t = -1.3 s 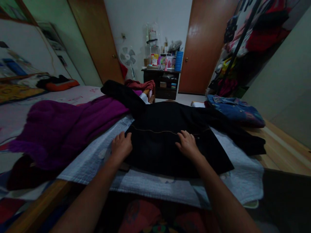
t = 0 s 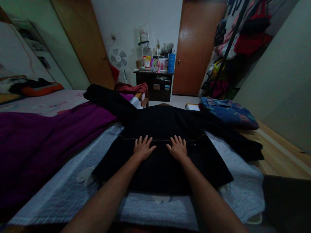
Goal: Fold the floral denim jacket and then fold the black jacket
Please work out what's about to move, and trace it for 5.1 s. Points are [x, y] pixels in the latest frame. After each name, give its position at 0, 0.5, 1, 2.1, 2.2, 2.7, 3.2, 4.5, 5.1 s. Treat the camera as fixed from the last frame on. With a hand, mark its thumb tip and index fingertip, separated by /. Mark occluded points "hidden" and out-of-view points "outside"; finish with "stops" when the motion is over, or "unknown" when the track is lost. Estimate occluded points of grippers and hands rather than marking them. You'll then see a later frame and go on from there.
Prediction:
black jacket: [161, 139] [163, 138] [164, 137] [161, 132] [161, 133] [162, 132] [162, 132] [161, 132] [158, 131]
left hand: [155, 147]/[151, 138] [155, 135]/[154, 130] [159, 125]/[155, 124] [161, 117]/[158, 113] [161, 117]/[158, 113] [161, 117]/[158, 113] [157, 114]/[156, 111] [151, 110]/[151, 107] [156, 115]/[153, 111]
right hand: [167, 145]/[171, 138] [173, 130]/[176, 125] [174, 123]/[180, 121] [176, 108]/[178, 110] [177, 109]/[178, 110] [174, 110]/[175, 108] [169, 114]/[173, 111] [169, 114]/[172, 112] [161, 116]/[162, 113]

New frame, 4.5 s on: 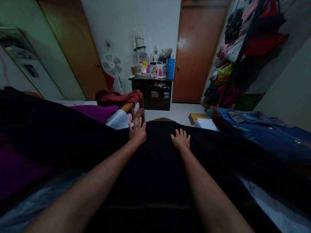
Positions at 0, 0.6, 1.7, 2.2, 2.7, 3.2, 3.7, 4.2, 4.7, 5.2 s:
black jacket: [159, 167] [156, 167] [157, 180] [152, 189] [158, 204] [162, 219] [158, 228] outside outside outside
left hand: [144, 131]/[145, 124] [151, 138]/[147, 130] [165, 159]/[162, 148] [129, 170]/[123, 158] [131, 213]/[128, 188] outside outside unknown
right hand: [172, 135]/[176, 130] [159, 140]/[162, 133] [167, 145]/[169, 139] [176, 171]/[178, 158] [185, 225]/[186, 197] outside/[197, 221] outside outside outside outside

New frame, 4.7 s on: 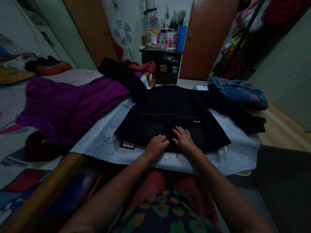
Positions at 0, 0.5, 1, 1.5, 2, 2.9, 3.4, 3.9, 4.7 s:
left hand: [166, 145]/[167, 147] [169, 153]/[171, 150] [175, 149]/[175, 149] [172, 147]/[175, 147] [171, 145]/[175, 146] [170, 149]/[173, 150] [171, 150]/[173, 151] [173, 152]/[178, 151] [168, 123]/[167, 116]
right hand: [173, 139]/[173, 130] [173, 135]/[173, 127] [179, 132]/[178, 128] [217, 129]/[220, 126] [218, 124]/[215, 121] [224, 131]/[223, 129] [222, 131]/[222, 135] [218, 125]/[222, 125] [169, 121]/[168, 114]

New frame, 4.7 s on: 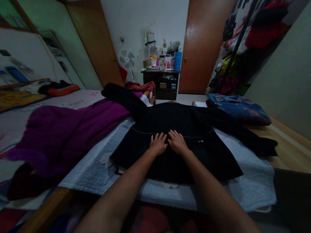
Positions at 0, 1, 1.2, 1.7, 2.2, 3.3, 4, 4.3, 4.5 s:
left hand: [168, 143]/[167, 135] [134, 137]/[135, 138] [142, 140]/[143, 140] [148, 145]/[149, 143] [141, 142]/[142, 142] [150, 126]/[141, 123] [178, 136]/[175, 129] stops
right hand: [169, 141]/[168, 133] [170, 143]/[174, 134] [170, 142]/[174, 134] [170, 142]/[174, 134] [170, 142]/[174, 134] [169, 142]/[174, 134] [202, 122]/[203, 120] [205, 124]/[207, 126] [211, 125]/[211, 127]

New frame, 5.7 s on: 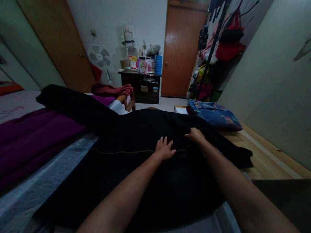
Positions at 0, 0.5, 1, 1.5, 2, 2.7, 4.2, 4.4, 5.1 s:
black jacket: [146, 153] [146, 153] [146, 150] [146, 146] [144, 145] [146, 148] [147, 152] [147, 153] [147, 155]
left hand: [176, 150]/[172, 141] [181, 143]/[179, 135] [162, 139]/[160, 134] [159, 141]/[156, 133] [160, 141]/[156, 133] [154, 139]/[153, 133] [142, 169]/[139, 157] [135, 171]/[131, 159] [143, 184]/[145, 168]
right hand: [185, 135]/[189, 133] [188, 130]/[190, 127] [163, 120]/[164, 119] [163, 122]/[168, 119] [162, 118]/[166, 116] [157, 130]/[159, 125] [154, 162]/[157, 151] [158, 163]/[161, 152] [148, 176]/[149, 163]

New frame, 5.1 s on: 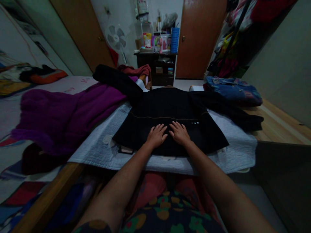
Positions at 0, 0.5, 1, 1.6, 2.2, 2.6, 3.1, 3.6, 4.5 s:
left hand: [166, 135]/[167, 127] [168, 137]/[167, 127] [175, 127]/[174, 120] stops
right hand: [169, 131]/[170, 125] [172, 130]/[175, 123] [180, 129]/[181, 123] [208, 126]/[208, 119] [234, 121]/[231, 119] [231, 113]/[233, 108] [187, 117]/[186, 109] [200, 133]/[192, 134] [198, 133]/[193, 125]

